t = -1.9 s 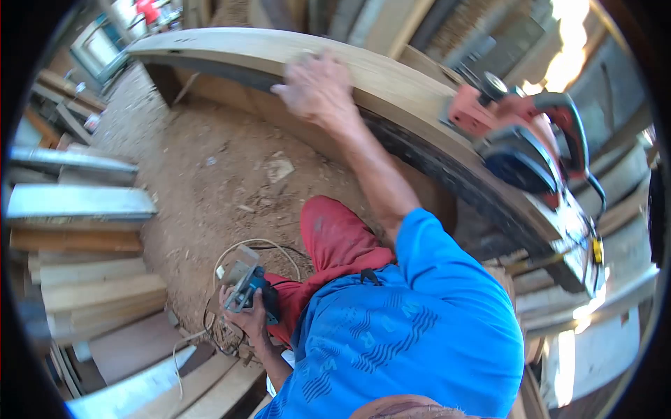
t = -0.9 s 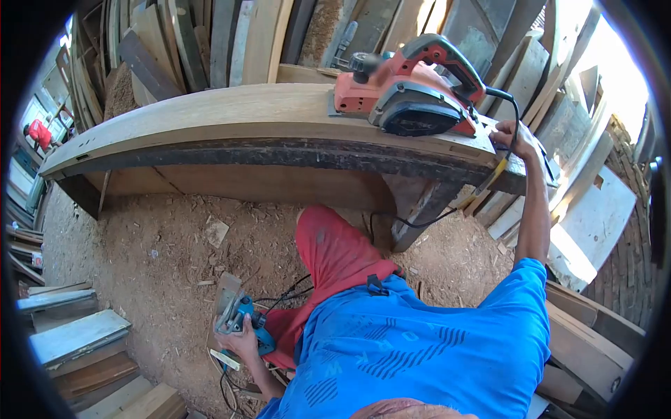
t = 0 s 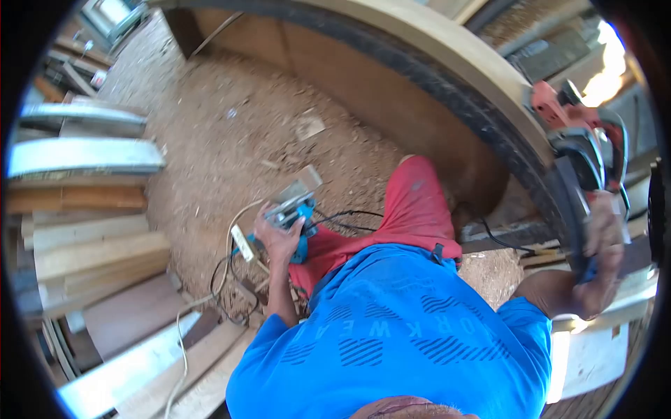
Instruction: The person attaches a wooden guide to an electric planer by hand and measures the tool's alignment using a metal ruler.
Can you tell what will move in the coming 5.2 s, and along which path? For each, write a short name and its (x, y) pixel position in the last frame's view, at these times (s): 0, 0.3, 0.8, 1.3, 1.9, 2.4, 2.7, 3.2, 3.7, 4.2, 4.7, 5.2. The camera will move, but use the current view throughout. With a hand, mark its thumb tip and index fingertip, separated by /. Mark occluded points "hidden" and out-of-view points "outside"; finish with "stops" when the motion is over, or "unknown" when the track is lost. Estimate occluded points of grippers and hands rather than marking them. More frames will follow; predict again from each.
teal electric planer with wooden guide fence: (295, 213) (285, 223) (268, 223) (254, 225) (248, 279) (238, 320) (240, 317) (279, 306) (276, 317) (278, 322) (277, 319) (283, 328)
metal try square ruler with black handle: (576, 207) (349, 121) (278, 182) (253, 179) (174, 214) (190, 263) (201, 251) (235, 257) (247, 222) (247, 229) (270, 286) (270, 280)
left hand: (301, 221)/(273, 207) (292, 228)/(266, 217) (273, 227)/(246, 221) (260, 232)/(234, 232) (279, 303)/(246, 312) (267, 327)/(236, 335) (267, 325)/(230, 340) (303, 317)/(264, 325) (299, 326)/(256, 333) (297, 328)/(257, 340) (293, 328)/(260, 334) (300, 367)/(253, 358)
right hand: (611, 244)/(587, 228) (343, 156)/(342, 182) (282, 200)/(282, 215) (258, 202)/(262, 208) (275, 266)/(263, 263) (248, 302)/(237, 297) (245, 285)/(245, 285) (296, 281)/(296, 285) (284, 245)/(284, 248) (274, 258)/(281, 255) (292, 303)/(279, 285) (296, 299)/(300, 300)

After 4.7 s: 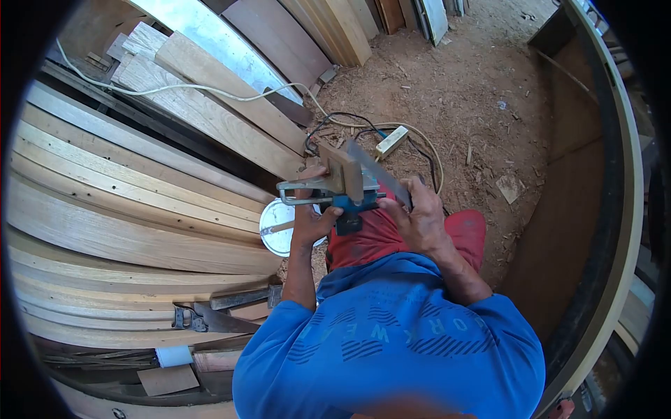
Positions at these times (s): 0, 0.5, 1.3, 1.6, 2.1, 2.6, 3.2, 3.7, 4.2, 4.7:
metal try square ruler with black handle: (387, 179) (389, 178) (373, 179) (377, 180) (384, 181) (379, 184) (373, 183) hidden hidden hidden
left hand: (342, 208)/(322, 173) (306, 224)/(298, 170) (260, 200)/(264, 166) (286, 194)/(277, 167) (221, 206)/(230, 168) (293, 218)/(281, 172) (326, 224)/(324, 182) (274, 224)/(290, 168) (230, 207)/(246, 162) (325, 230)/(309, 185)
right hand: (378, 206)/(393, 189) (376, 209)/(375, 212) (372, 211)/(371, 213) (368, 222)/(367, 221) (373, 214)/(375, 216) (370, 214)/(372, 216) (371, 221)/(369, 219) (373, 225)/(372, 221) (370, 221)/(373, 222) (367, 219)/(363, 217)

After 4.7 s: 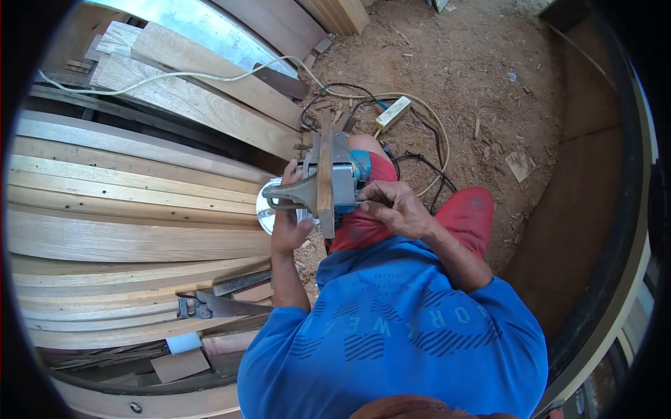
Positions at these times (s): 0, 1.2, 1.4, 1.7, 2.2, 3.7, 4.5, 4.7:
left hand: (316, 220)/(299, 170) (324, 221)/(315, 175) (323, 223)/(312, 175) (322, 223)/(312, 175) (325, 223)/(315, 174) (331, 222)/(326, 179) stops
right hand: (362, 208)/(358, 205) (394, 158)/(408, 164) (390, 158)/(405, 164) (389, 159)/(404, 164) (391, 159)/(405, 165) (399, 165)/(412, 171) stops

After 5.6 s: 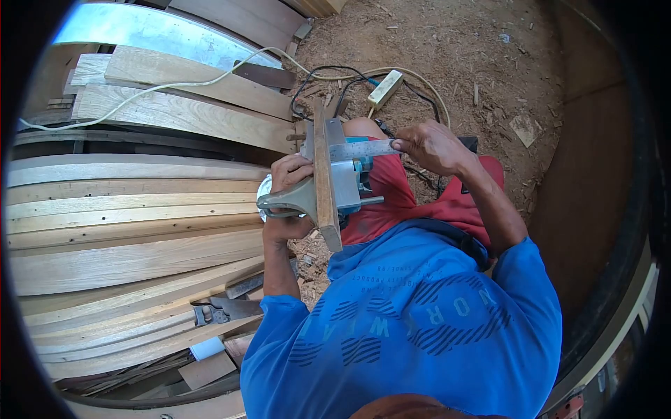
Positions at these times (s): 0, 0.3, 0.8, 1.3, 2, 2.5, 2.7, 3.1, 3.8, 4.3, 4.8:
teal electric planer with wooden guide fence: (331, 174) (331, 174) (332, 174) (333, 174) (333, 173) (335, 175) (335, 176) (333, 174) (344, 149) (344, 156) (350, 139)
metal try square ruler with black handle: (382, 148) (381, 146) (382, 147) (381, 161) (380, 185) (373, 200) (373, 201) (371, 199) (399, 130) (407, 137) (365, 183)
left hand: (326, 210)/(316, 169) (324, 209)/(315, 168) (324, 210)/(315, 169) (326, 214)/(315, 170) (330, 213)/(317, 167) (332, 215)/(317, 166) (333, 214)/(317, 165) (333, 213)/(315, 163) (345, 169)/(325, 121) (337, 169)/(319, 120) (340, 151)/(326, 111)

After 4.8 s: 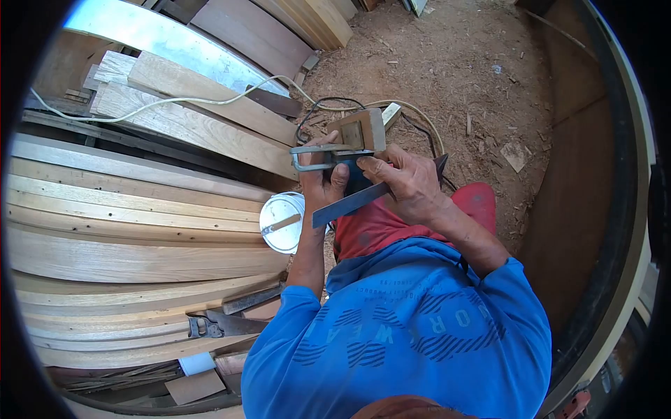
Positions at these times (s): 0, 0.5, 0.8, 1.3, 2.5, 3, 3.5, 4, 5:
teal electric planer with wooden guide fence: (354, 157) (353, 157) (353, 163) (325, 200) (335, 204) (339, 204) (340, 204) (336, 204) (326, 199)
metal try square ruler with black handle: (366, 196) (360, 193) (364, 192) (448, 155) (385, 171) (395, 167) (397, 171) (390, 175) (350, 163)
left hand: (345, 167)/(334, 134) (349, 165)/(335, 134) (347, 174)/(334, 141) (319, 218)/(303, 182) (331, 225)/(319, 201) (334, 226)/(321, 201) (335, 219)/(319, 200) (327, 210)/(319, 192) (314, 209)/(310, 188)
right hand: (377, 183)/(362, 163) (365, 181)/(363, 161) (369, 189)/(367, 167) (446, 172)/(443, 173) (399, 172)/(402, 170) (408, 168)/(408, 168) (410, 172)/(410, 173) (406, 174)/(408, 174) (343, 183)/(352, 182)

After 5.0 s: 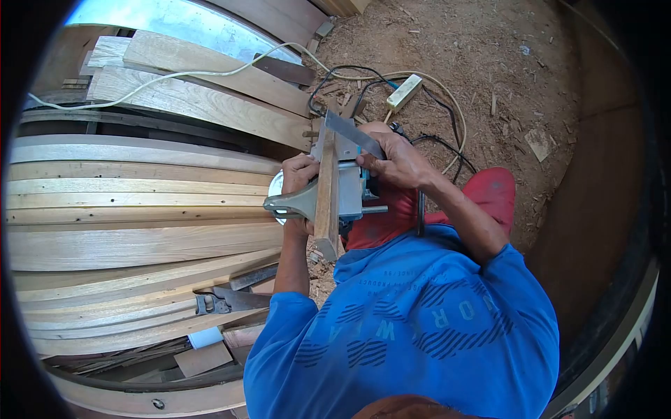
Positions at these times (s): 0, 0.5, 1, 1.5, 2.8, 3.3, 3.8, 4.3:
teal electric planer with wooden guide fence: (337, 180) (339, 180) (342, 180) (346, 180) (356, 182) (357, 181) (361, 177) (362, 174)
metal try square ruler with black handle: (365, 142) (381, 124) (390, 151) (391, 152) (401, 156) (405, 151) (403, 221) (407, 217)
left hand: (323, 190)/(320, 166) (330, 200)/(324, 168) (335, 205)/(327, 168) (338, 190)/(330, 169) (350, 186)/(343, 172) (351, 214)/(345, 169) (346, 216)/(347, 164) (344, 205)/(348, 157)
right hand: (356, 164)/(367, 163) (382, 138)/(391, 129) (403, 150)/(416, 152) (400, 152)/(416, 150) (410, 157)/(420, 159) (408, 159)/(421, 156) (403, 217)/(401, 204) (407, 213)/(401, 200)

